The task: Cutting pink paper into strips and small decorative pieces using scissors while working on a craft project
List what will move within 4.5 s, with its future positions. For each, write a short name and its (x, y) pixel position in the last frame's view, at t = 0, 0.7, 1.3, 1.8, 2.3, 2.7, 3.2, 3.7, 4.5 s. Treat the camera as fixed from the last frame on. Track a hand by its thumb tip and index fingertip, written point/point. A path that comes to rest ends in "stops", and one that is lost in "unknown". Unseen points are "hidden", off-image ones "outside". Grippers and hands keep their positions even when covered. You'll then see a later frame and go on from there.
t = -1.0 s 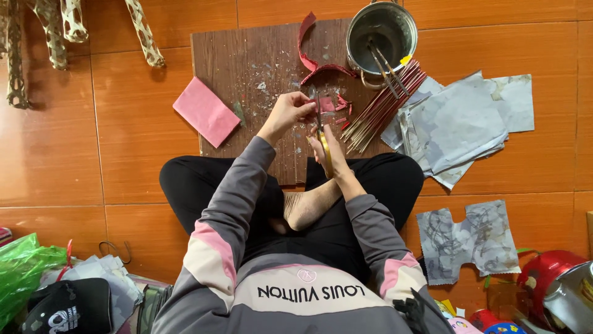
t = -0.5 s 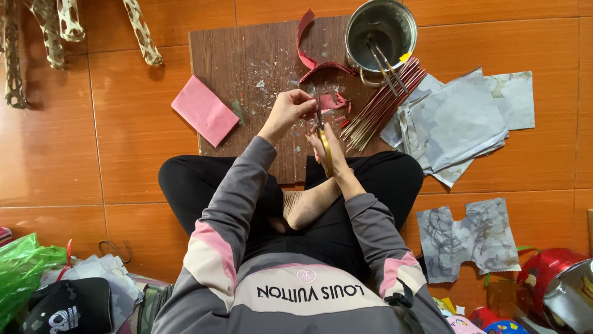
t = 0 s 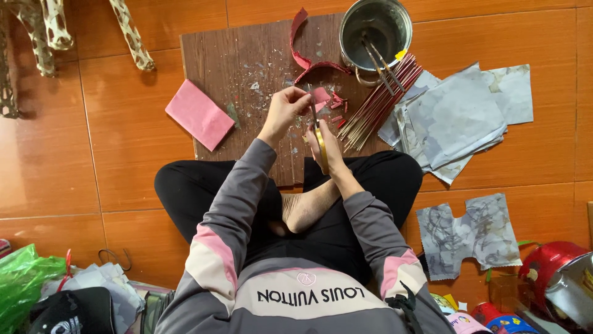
gold-handled scissors: (317, 132) (318, 77) (371, 119) (333, 86) (322, 134) (308, 127) (274, 149) (278, 166) (280, 167)
folded pink paper sheet: (199, 115) (199, 115) (199, 115) (199, 115) (209, 112) (223, 110) (248, 148) (257, 174) (246, 146)
curved pink-red paper strip: (315, 97) (295, 35) stops
red fringed paper strip: (322, 66) (322, 66) (322, 66) (322, 61) (300, 79) stops
left hand: (312, 96)/(310, 96) (298, 65)/(297, 67) (346, 112)/(345, 97) (216, 136)/(212, 132) (217, 127)/(190, 127) (223, 128)/(219, 119) (253, 161)/(245, 143) (215, 149)/(223, 145) (254, 172)/(253, 163)
right hand: (306, 133)/(308, 129) (307, 94)/(311, 85) (361, 120)/(358, 126) (329, 88)/(337, 90) (312, 139)/(318, 136) (299, 122)/(301, 131) (258, 160)/(265, 146) (267, 189)/(273, 161) (264, 182)/(273, 167)

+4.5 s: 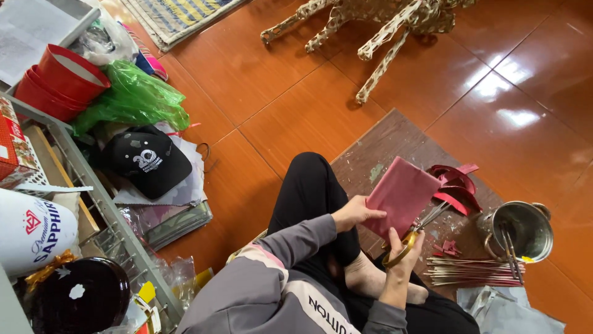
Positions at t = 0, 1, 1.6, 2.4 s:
gold-handled scissors: (414, 232) (385, 231) (386, 227) (391, 231)
folded pink paper sheet: (401, 198) (382, 143) (399, 160) (401, 177)
left hand: (387, 216)/(386, 209) (381, 174)/(374, 168) (394, 191)/(390, 183) (390, 199)/(387, 188)
right hand: (393, 228)/(406, 227) (372, 231)/(378, 220) (377, 227)/(380, 219) (383, 225)/(376, 226)

